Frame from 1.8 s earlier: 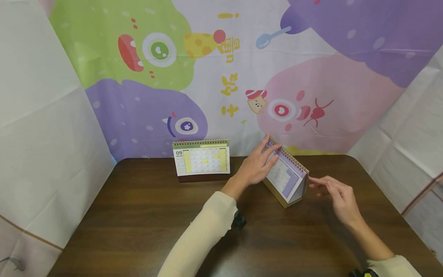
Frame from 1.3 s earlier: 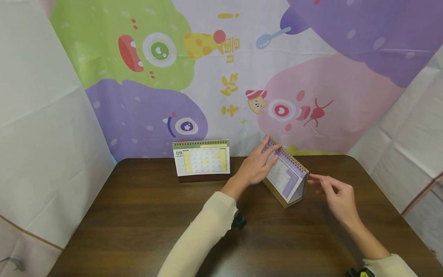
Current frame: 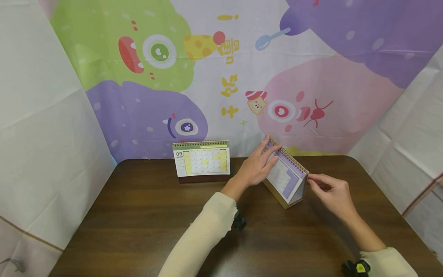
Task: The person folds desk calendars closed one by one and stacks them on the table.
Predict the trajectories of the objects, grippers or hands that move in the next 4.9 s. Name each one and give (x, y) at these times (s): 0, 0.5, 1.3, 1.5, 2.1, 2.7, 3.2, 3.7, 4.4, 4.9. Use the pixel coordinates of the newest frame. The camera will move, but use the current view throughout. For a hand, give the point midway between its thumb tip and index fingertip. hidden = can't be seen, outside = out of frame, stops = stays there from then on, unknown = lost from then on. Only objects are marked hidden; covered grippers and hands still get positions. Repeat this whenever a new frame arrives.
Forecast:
right hand: (302, 178) (302, 178) (305, 175) (305, 175) (302, 176) (302, 178) (302, 177) (307, 174) (311, 172) (315, 168)

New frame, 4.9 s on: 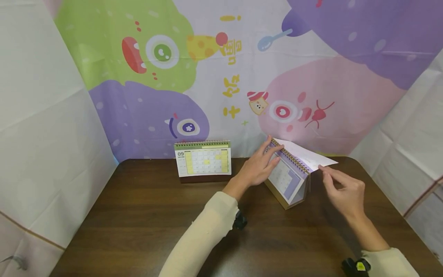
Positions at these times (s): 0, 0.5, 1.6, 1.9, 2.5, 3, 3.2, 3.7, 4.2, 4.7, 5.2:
white 2027 spiral desk calendar with tan base: (288, 171) (290, 168) (285, 166) (282, 166) (281, 170) (277, 169) (277, 170) (278, 172) (281, 173) (285, 173) (285, 173)
left hand: (277, 151) (276, 152) (259, 132) (253, 129) (248, 128) (236, 133) (235, 136) (238, 144) (250, 146) (267, 151) (276, 154)
right hand: (316, 168) (315, 167) (304, 169) (301, 172) (299, 177) (295, 181) (294, 181) (294, 184) (298, 183) (310, 180) (308, 180)

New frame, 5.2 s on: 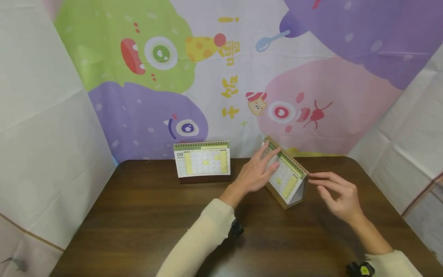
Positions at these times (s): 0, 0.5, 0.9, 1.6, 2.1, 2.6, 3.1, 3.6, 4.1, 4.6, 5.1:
white 2027 spiral desk calendar with tan base: (284, 173) (284, 173) (283, 173) (284, 173) (285, 173) (287, 171) (289, 168) (287, 164) (283, 167) (280, 169) (279, 170)
left hand: (274, 154) (278, 155) (279, 157) (279, 157) (279, 157) (279, 157) (279, 157) (278, 155) (270, 141) (257, 130) (252, 135)
right hand: (307, 180) (306, 181) (306, 181) (309, 178) (309, 175) (311, 172) (309, 170) (302, 171) (301, 171) (299, 174) (298, 176)

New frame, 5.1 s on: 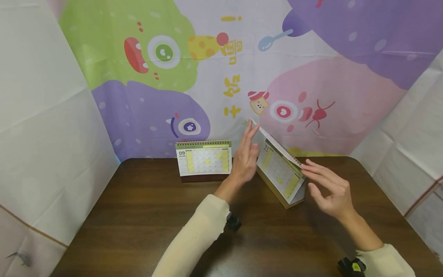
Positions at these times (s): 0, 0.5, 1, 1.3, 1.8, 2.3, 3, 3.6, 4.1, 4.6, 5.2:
left hand: (254, 134) (244, 143) (238, 151) (237, 155) (242, 159) (252, 156) (254, 148) (260, 151) (260, 152) (258, 155) (257, 157)
right hand: (300, 174) (297, 178) (295, 180) (294, 183) (294, 186) (297, 177) (301, 167) (297, 169) (297, 169) (301, 167) (303, 164)

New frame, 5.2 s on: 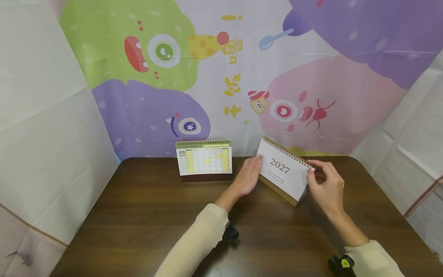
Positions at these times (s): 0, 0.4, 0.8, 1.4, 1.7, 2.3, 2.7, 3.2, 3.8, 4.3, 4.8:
left hand: (257, 157) (256, 154) (256, 154) (254, 157) (253, 158) (249, 156) (248, 157) (246, 160) (246, 159) (245, 163) (244, 166)

